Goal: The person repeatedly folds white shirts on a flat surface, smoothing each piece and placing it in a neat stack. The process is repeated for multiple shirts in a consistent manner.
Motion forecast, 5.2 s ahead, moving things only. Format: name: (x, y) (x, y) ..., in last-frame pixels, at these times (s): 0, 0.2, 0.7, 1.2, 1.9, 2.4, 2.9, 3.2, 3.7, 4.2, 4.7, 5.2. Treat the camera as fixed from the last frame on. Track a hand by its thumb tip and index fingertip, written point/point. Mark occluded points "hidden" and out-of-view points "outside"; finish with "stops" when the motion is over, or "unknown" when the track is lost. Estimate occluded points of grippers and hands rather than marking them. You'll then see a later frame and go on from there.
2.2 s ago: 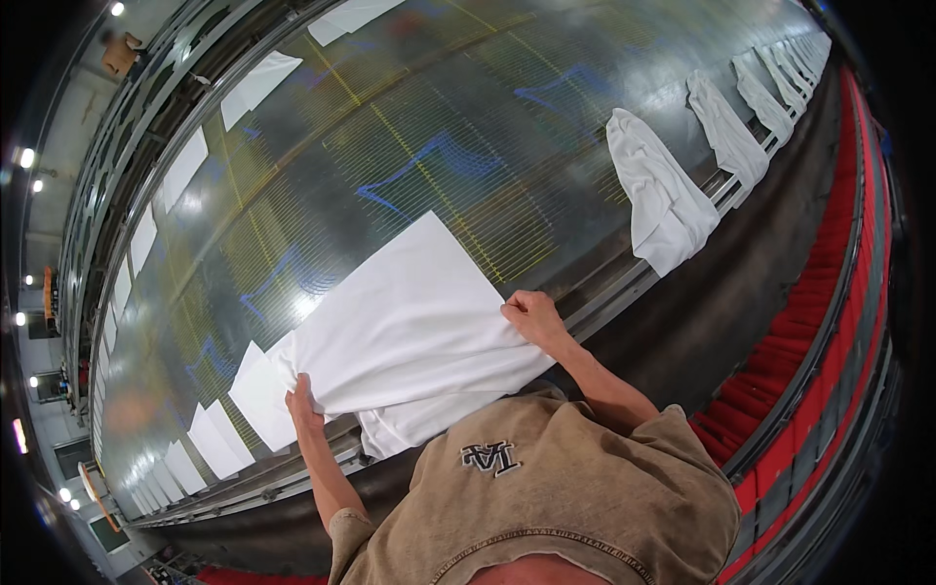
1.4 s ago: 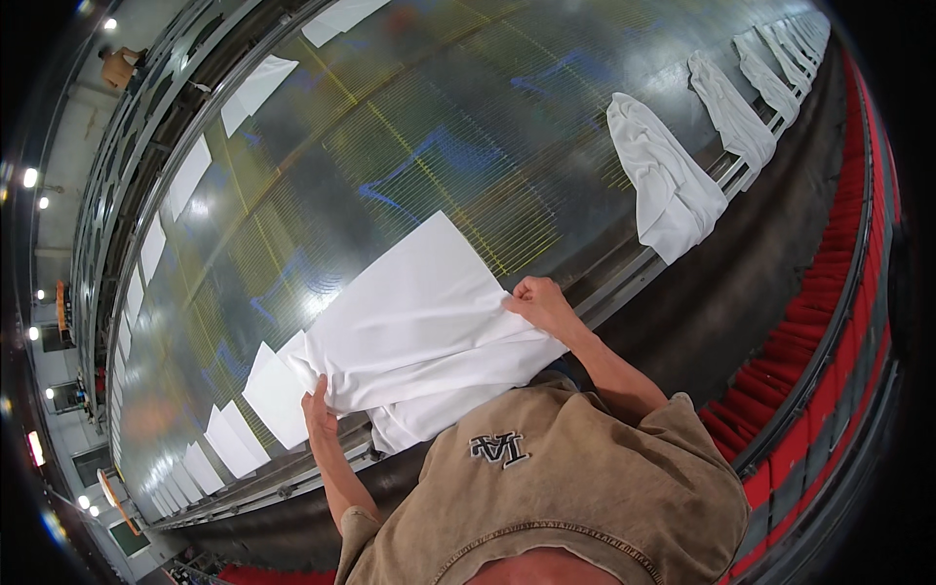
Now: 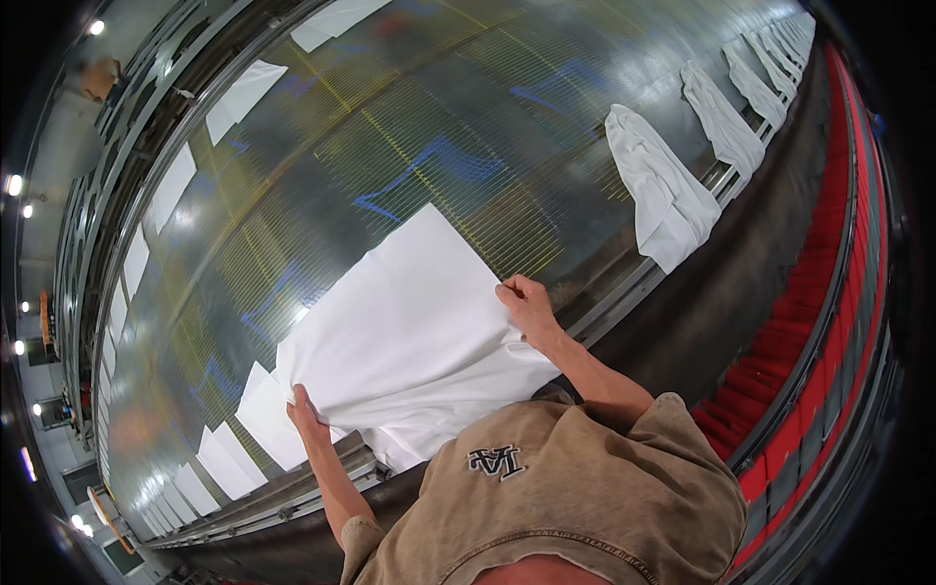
white shirt: (409, 336) (413, 344) (420, 347) (423, 347) (421, 350) (425, 349) (432, 365) (435, 350) (424, 343) (439, 354) (432, 354) (417, 351)
left hand: (297, 384)/(298, 378) (303, 394)/(302, 389) (306, 404)/(303, 399) (308, 406)/(305, 401) (307, 406)/(304, 401) (312, 408)/(286, 412) (472, 306)/(458, 264) (453, 267)/(435, 231) (507, 335)/(499, 292) (484, 299)/(466, 259) (379, 447)/(360, 449) (431, 448)/(434, 449)
right hand: (497, 288)/(500, 297) (505, 302)/(513, 307) (509, 314)/(518, 316) (510, 318)/(521, 320) (509, 323)/(516, 323) (512, 319)/(524, 320) (514, 322)/(523, 323) (513, 322)/(523, 324) (512, 319)/(525, 318) (511, 318)/(523, 318) (569, 365)/(569, 360) (537, 372)/(532, 370)

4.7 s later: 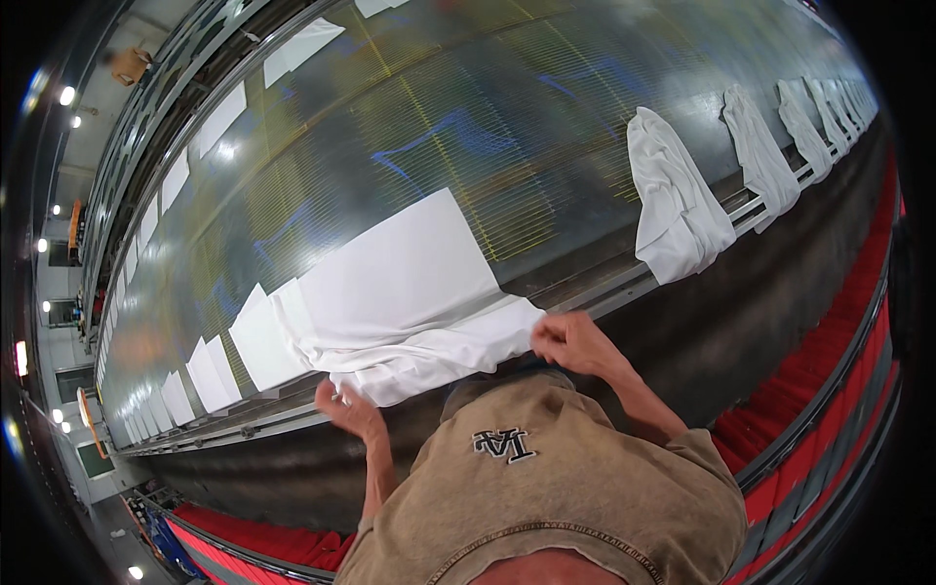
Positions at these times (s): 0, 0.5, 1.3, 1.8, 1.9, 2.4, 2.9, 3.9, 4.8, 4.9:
white shirt: (407, 304) (402, 305) (391, 299) (371, 298) (366, 303) (358, 302) (392, 283) (402, 283) (404, 273) (405, 273)
left hand: (344, 386)/(327, 383) (393, 401)/(396, 404) (324, 375)/(313, 375) (340, 354)/(335, 356) (343, 352)/(337, 355) (347, 356)/(347, 348) (390, 341)/(385, 341) (388, 347)/(387, 349) (460, 311)/(458, 318) (461, 307)/(460, 314)
right hand: (535, 349)/(539, 346) (512, 354)/(509, 353) (468, 312)/(505, 311) (360, 294)/(363, 288) (315, 287)/(315, 283) (299, 274)/(297, 277) (350, 244)/(342, 248) (353, 253)/(350, 250) (390, 207)/(385, 206) (391, 203)/(387, 204)

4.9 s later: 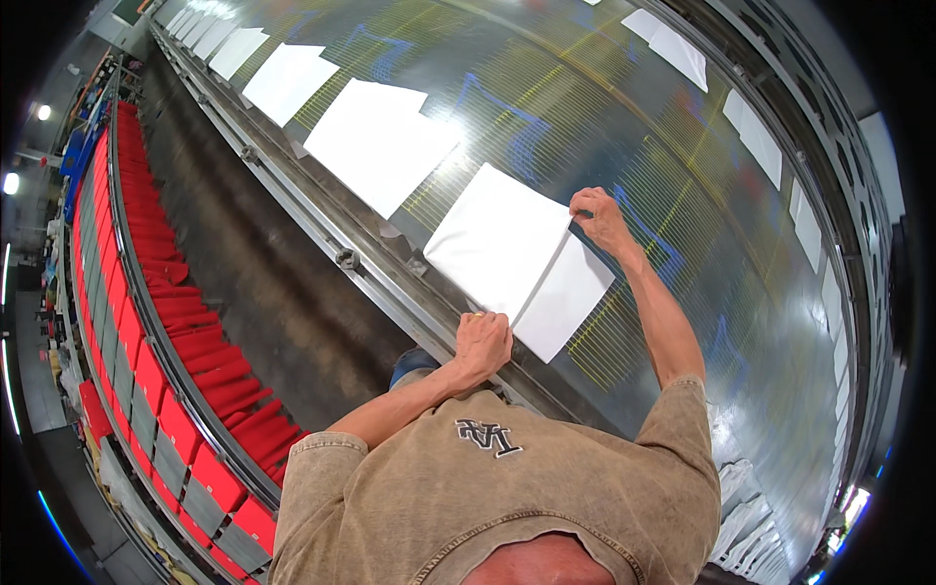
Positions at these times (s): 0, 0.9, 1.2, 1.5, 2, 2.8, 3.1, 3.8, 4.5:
white shirt: (516, 259) (523, 262) (517, 259) (519, 261) (519, 263) (525, 264) (521, 259) (528, 263) (535, 266)
left hand: (508, 330)/(500, 330) (525, 336)/(514, 337) (524, 339)/(514, 339) (467, 262)/(462, 231) (433, 257)/(426, 251) (480, 262)/(476, 222) (494, 220)/(488, 181) (495, 219)/(497, 181) (491, 240)/(492, 201)
right hand: (577, 216)/(575, 212) (589, 222)/(589, 212) (525, 232)/(554, 200) unknown

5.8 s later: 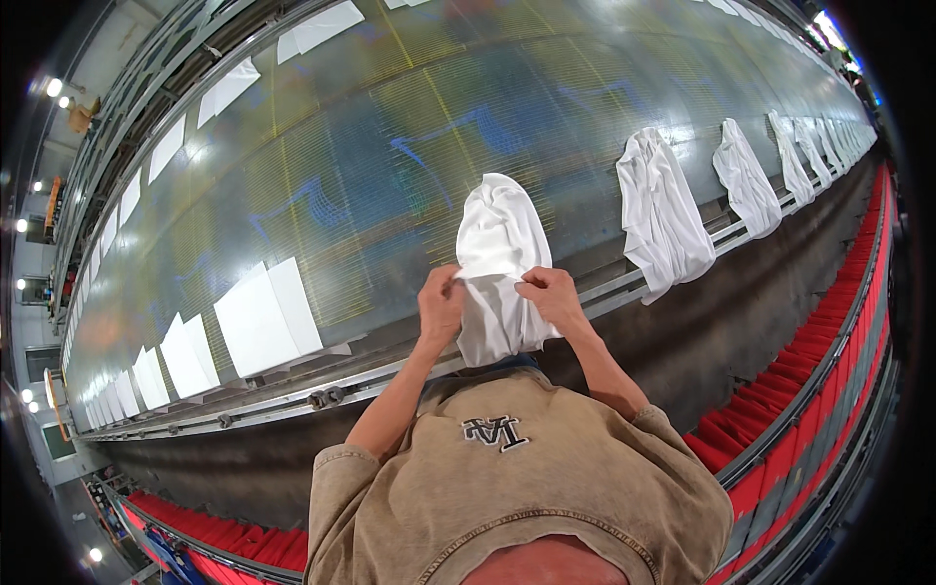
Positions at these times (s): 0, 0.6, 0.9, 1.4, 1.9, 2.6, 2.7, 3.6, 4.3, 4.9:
white shirt: (502, 268) (424, 321) (431, 290) (448, 293) (436, 291) (391, 268) (398, 277) (403, 290) stops
left hand: (462, 280)/(459, 269) (327, 293)/(331, 311) (309, 318)/(323, 316) (348, 338)/(342, 337) (322, 317)/(325, 315) (270, 282)/(272, 277) (277, 290)/(278, 285) (280, 313)/(278, 313) stops
right hand: (519, 285)/(522, 286) (538, 260)/(539, 269) (579, 268)/(578, 271) (554, 274)/(554, 275) (568, 266)/(567, 269) (504, 215)/(499, 220) (498, 231)/(495, 237) (496, 269)/(499, 276) stops

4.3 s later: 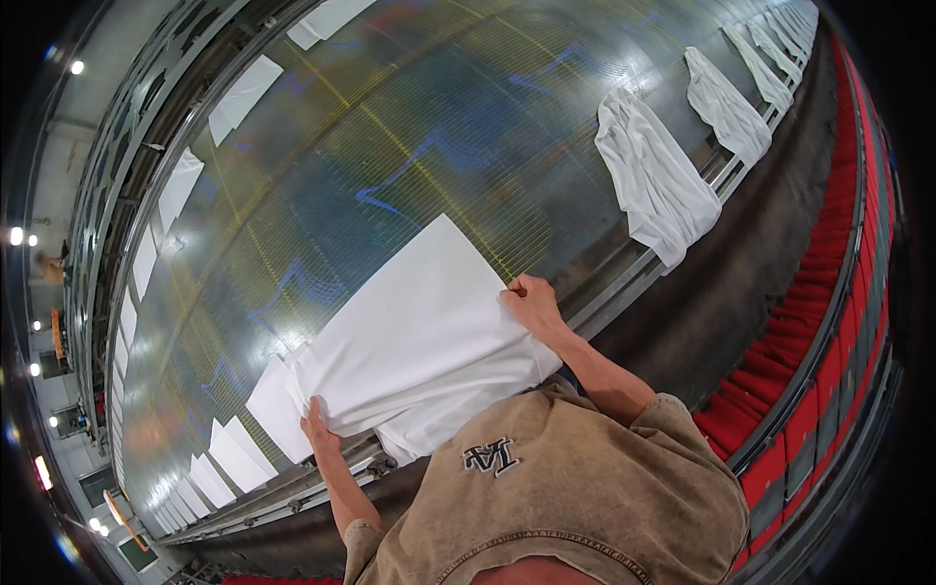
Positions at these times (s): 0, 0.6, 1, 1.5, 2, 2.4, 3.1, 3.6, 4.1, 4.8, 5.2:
white shirt: (424, 339) (424, 340) (425, 341) (427, 341) (439, 346) (444, 344) (425, 335) (416, 342) (415, 362) (416, 358) (404, 350)
left hand: (313, 395)/(312, 394) (314, 397)/(312, 397) (317, 397)/(314, 398) (318, 404)/(295, 407) (457, 271)/(432, 233) (473, 257)/(447, 220) (506, 291)/(479, 254) (440, 446)/(435, 445) (428, 458)/(427, 447) (370, 432)/(366, 422) (351, 434)/(344, 434)
right hand: (505, 294)/(511, 297) (504, 296)/(513, 296) (507, 295)/(515, 295) (506, 297)/(516, 297) (506, 298)/(522, 295) (509, 306)/(523, 297) (514, 305)/(523, 293) (572, 368)/(576, 364) (548, 387)/(543, 387) (512, 343)/(517, 340) (480, 352)/(509, 338)

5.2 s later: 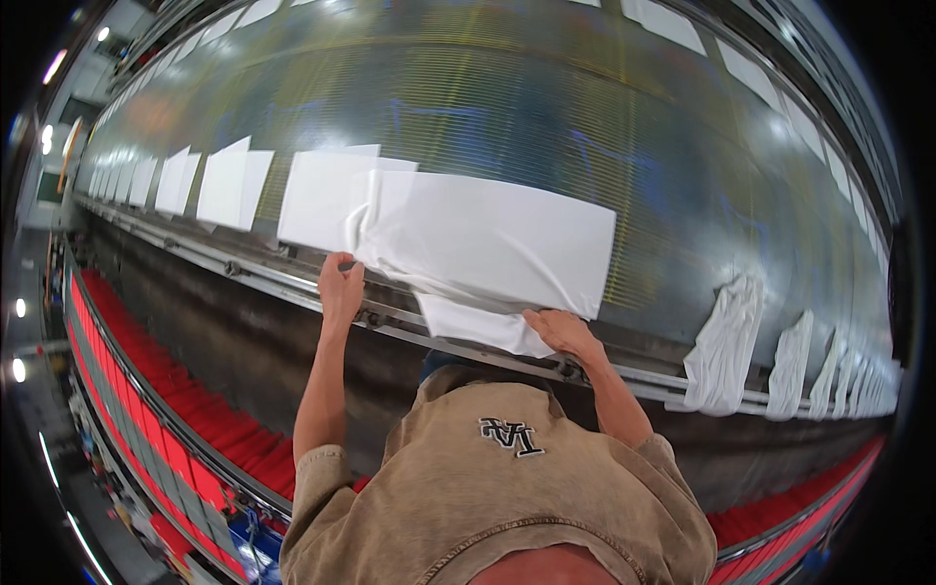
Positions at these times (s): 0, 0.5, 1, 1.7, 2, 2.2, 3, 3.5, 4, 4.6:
white shirt: (480, 256) (463, 229) (462, 239) (506, 242) (515, 244) (514, 243) (518, 245) stops
left hand: (360, 266)/(350, 260) (376, 258)/(365, 254) (381, 262)/(374, 265) (425, 282)/(420, 284) (471, 292)/(467, 291) (475, 295)/(469, 293) (536, 311)/(529, 315) (556, 308)/(546, 310) (557, 311)/(547, 310) (481, 249)/(459, 215)
right hand: (525, 318)/(543, 332) (384, 182)/(380, 177) (384, 162)/(382, 163) (475, 151)/(472, 151) (522, 167)/(520, 169) (527, 167)/(520, 170) (544, 172)/(540, 174) (556, 175)/(554, 177) (511, 188)/(528, 146) (502, 287)/(516, 243)

